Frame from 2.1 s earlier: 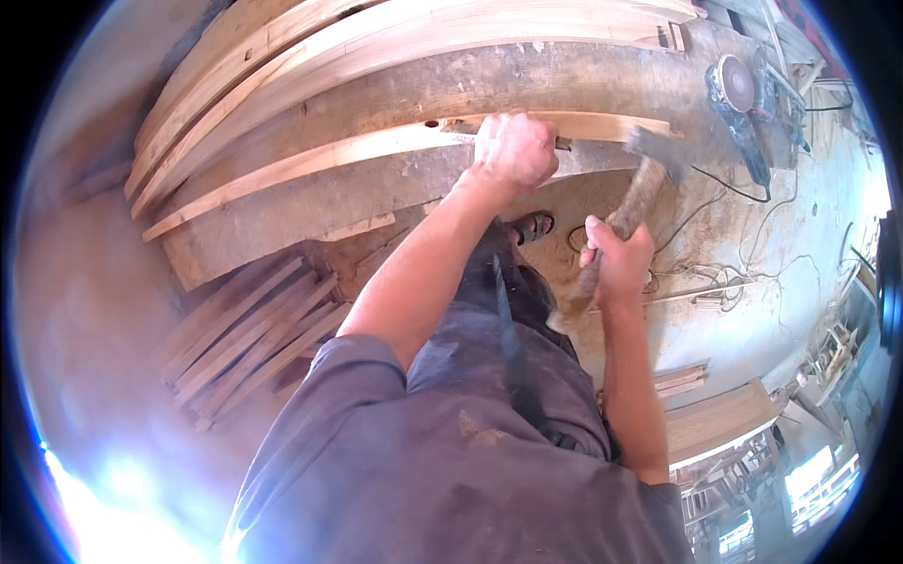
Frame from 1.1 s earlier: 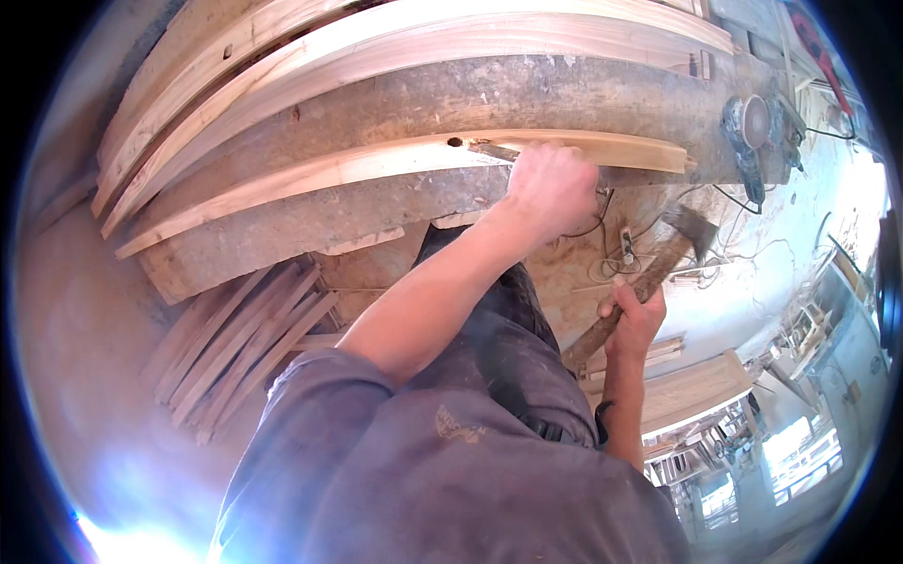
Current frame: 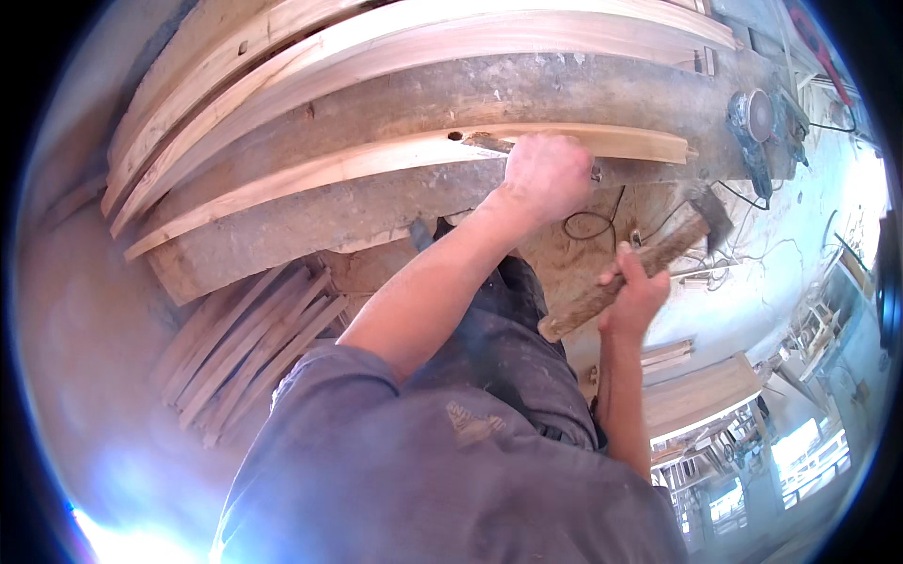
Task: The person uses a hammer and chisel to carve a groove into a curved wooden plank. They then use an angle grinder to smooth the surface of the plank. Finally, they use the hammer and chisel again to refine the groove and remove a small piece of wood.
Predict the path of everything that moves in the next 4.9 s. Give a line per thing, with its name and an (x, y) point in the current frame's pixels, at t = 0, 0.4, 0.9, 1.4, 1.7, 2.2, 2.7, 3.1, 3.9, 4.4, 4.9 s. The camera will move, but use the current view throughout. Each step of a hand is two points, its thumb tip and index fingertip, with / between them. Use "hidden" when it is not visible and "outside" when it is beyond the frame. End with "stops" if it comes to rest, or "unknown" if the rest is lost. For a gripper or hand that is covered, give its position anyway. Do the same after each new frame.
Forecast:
wooden-handled hammer: (657, 257) (624, 260) (643, 265) (661, 257) (660, 240) (615, 220) (634, 216) (633, 220) (618, 235) (626, 241) (597, 221)
flat metal chisel blade: (509, 148) (496, 162) (526, 142) (517, 141) (514, 138) (511, 134) (493, 137) (480, 136) (432, 165) (473, 156) (462, 148)
left hand: (571, 183)/(571, 174) (531, 168)/(562, 146) (582, 174)/(595, 164) (580, 166)/(580, 166) (574, 156)/(577, 154) (568, 146)/(572, 143) (547, 150)/(556, 140) (534, 153)/(546, 139) (487, 191)/(518, 131) (545, 192)/(561, 169) (537, 151)/(537, 146)
right hand: (611, 248)/(621, 248) (597, 272)/(608, 267) (617, 272)/(628, 270) (618, 260)/(630, 259) (618, 241)/(633, 239) (598, 233)/(612, 231) (611, 227)/(624, 226) (600, 229)/(611, 231) (590, 252)/(602, 249) (599, 258)/(613, 255) (575, 245)/(589, 237)

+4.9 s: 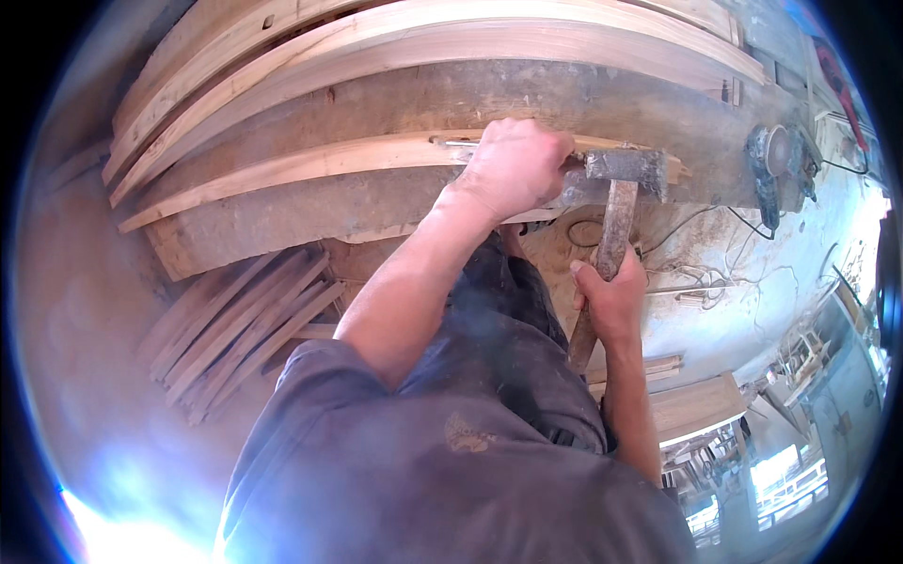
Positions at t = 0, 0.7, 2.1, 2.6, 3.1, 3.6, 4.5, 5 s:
wooden-handled hammer: (614, 237) (639, 253) (677, 248) (598, 243) (622, 244) (582, 224) (695, 125) (660, 152)
flat metal chisel blade: (487, 149) (478, 164) (482, 152) (472, 155) (463, 154) (450, 154) (421, 106) (312, 114)
curved wooden plank with a groove: (402, 149) (402, 149) (402, 149) (402, 149) (402, 149) (402, 149) (402, 149) (379, 159)
left hand: (562, 162)/(562, 156) (538, 186)/(559, 172) (550, 163)/(551, 159) (539, 174)/(547, 167) (528, 174)/(536, 165) (518, 170)/(523, 160) (420, 108)/(430, 81) (329, 127)/(314, 96)
right hand: (590, 259)/(603, 252) (607, 266)/(620, 262) (616, 247)/(631, 246) (575, 261)/(590, 254) (575, 255)/(589, 245) (559, 253)/(573, 246) (691, 152)/(700, 121) (576, 183)/(555, 142)

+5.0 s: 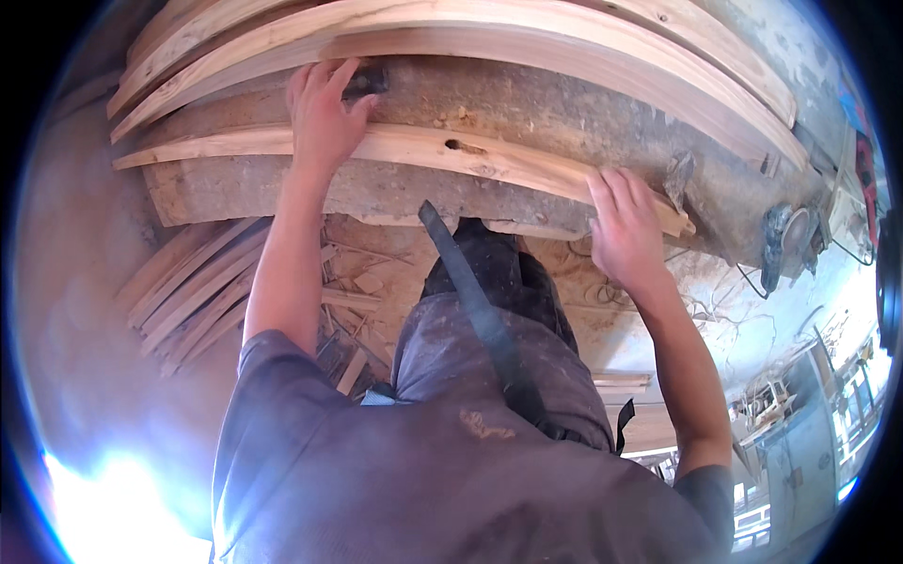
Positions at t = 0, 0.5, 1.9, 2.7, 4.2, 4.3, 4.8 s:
curved wooden plank with a groove: (418, 147) (414, 167) (428, 59) stops
thin wooden stick: hidden hidden hidden (358, 231) (376, 259) (386, 267) (560, 252)
left hand: (367, 99)/(359, 63) (379, 181)/(392, 144) (413, 324)/(392, 306) (420, 355)/(410, 346) (420, 355)/(410, 348) (424, 353)/(413, 345) (325, 166)/(308, 146)
right hand: (607, 216)/(599, 173) (596, 225)/(584, 190) (694, 204)/(703, 181) (469, 276)/(471, 272) (401, 258)/(392, 255) (417, 269)/(407, 264) (597, 270)/(584, 249)

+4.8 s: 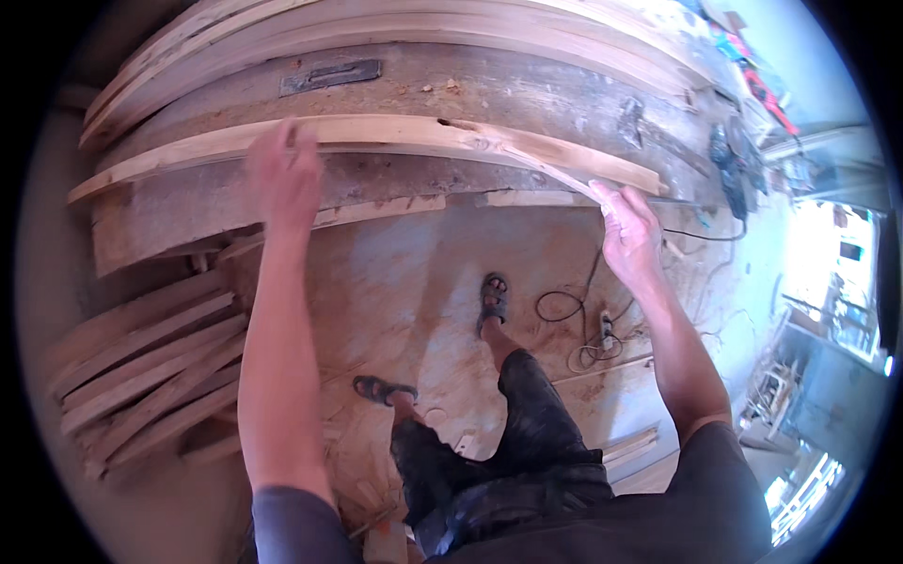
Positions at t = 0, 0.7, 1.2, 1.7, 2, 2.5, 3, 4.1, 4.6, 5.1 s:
curved wooden plank with a groove: (404, 131) (387, 200) (388, 188) (435, 120) (406, 147) stops
thin wooden stick: (571, 182) (526, 178) (530, 181) (580, 200) (459, 310) (407, 402) (402, 400) (406, 388) (360, 359) (360, 359)
thin wooden strip: (339, 372) (339, 372) (339, 372) (339, 372) (339, 372) (339, 372) (331, 375) (326, 400) (284, 425) (320, 350)
left hand: (304, 144)/(288, 128) (337, 104)/(330, 105) (340, 104)/(337, 118) (345, 125)/(319, 121) (418, 340)/(428, 327) (370, 421)/(376, 414) (364, 412)/(370, 406) (357, 418)/(361, 409) (345, 386)/(327, 377) (337, 313)/(355, 293)
right hand: (608, 211)/(590, 185) (563, 186)/(535, 147) (563, 180)/(532, 152) (588, 233)/(576, 216) (470, 334)/(459, 325) (401, 394)/(404, 395) (382, 352)/(377, 346) (353, 360)/(359, 366) (342, 382)/(338, 377) (406, 337)/(406, 324)

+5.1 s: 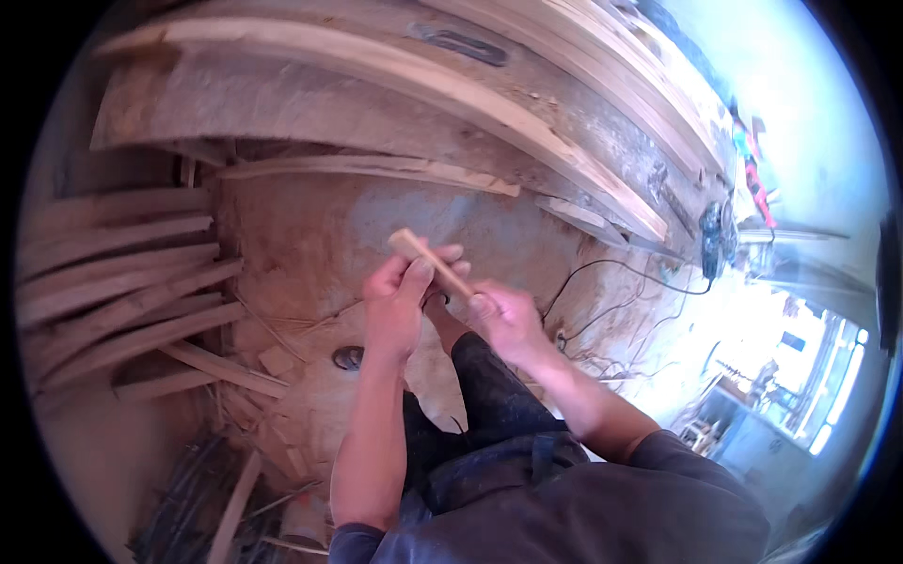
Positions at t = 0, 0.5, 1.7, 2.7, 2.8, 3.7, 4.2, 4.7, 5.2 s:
thin wooden strip: (459, 283) (647, 159) (665, 142) (647, 155) (646, 153) (761, 249) (731, 289) (727, 271) (716, 268)
left hand: (423, 257)/(437, 244) (451, 54)/(431, 40) (545, 162)/(537, 171) (564, 166)/(577, 174) (561, 165)/(577, 174) (759, 187)/(743, 203) (718, 274)/(699, 275) (707, 286)/(697, 281) (706, 289)/(700, 285)
right hand: (468, 298)/(463, 287) (614, 201)/(607, 188) (631, 198)/(624, 181) (616, 194)/(606, 178) (615, 193)/(605, 177) (675, 299)/(678, 280) (655, 344)/(651, 336) (684, 342)/(679, 338) (720, 271)/(717, 266)

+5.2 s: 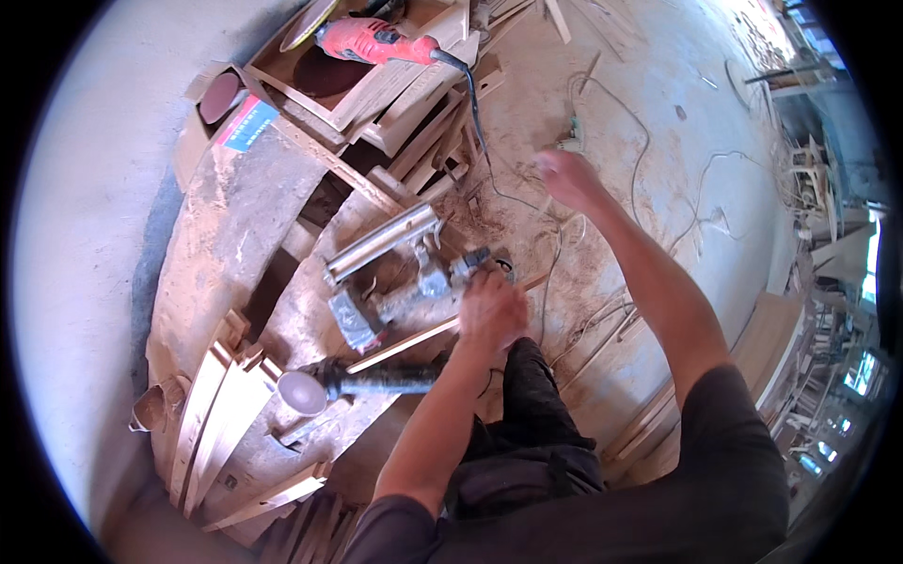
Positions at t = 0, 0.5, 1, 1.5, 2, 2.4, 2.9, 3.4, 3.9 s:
thin wooden strip: (449, 326) (444, 336) (442, 337) (446, 339) (467, 351) (419, 344) (354, 352) (394, 345) (413, 333)
wooden frame saw: hidden hidden (460, 162) (501, 146) (700, 160) (656, 418) (548, 492) (572, 458) (573, 437)
left hand: (521, 291)/(508, 293) (505, 307)/(495, 315) (496, 315)/(492, 317) (501, 321)/(497, 320) (530, 357)/(518, 354) (486, 353)/(479, 351) (420, 354)/(412, 349) (454, 350)/(450, 349) (468, 326)/(456, 329)
right hand: (546, 170)/(538, 164) (445, 152)/(447, 145) (458, 119)/(455, 124) (509, 97)/(505, 103) (717, 217)/(721, 230) (660, 441)/(650, 457) (530, 513)/(521, 524) (515, 509)/(521, 510) (510, 499)/(507, 502)

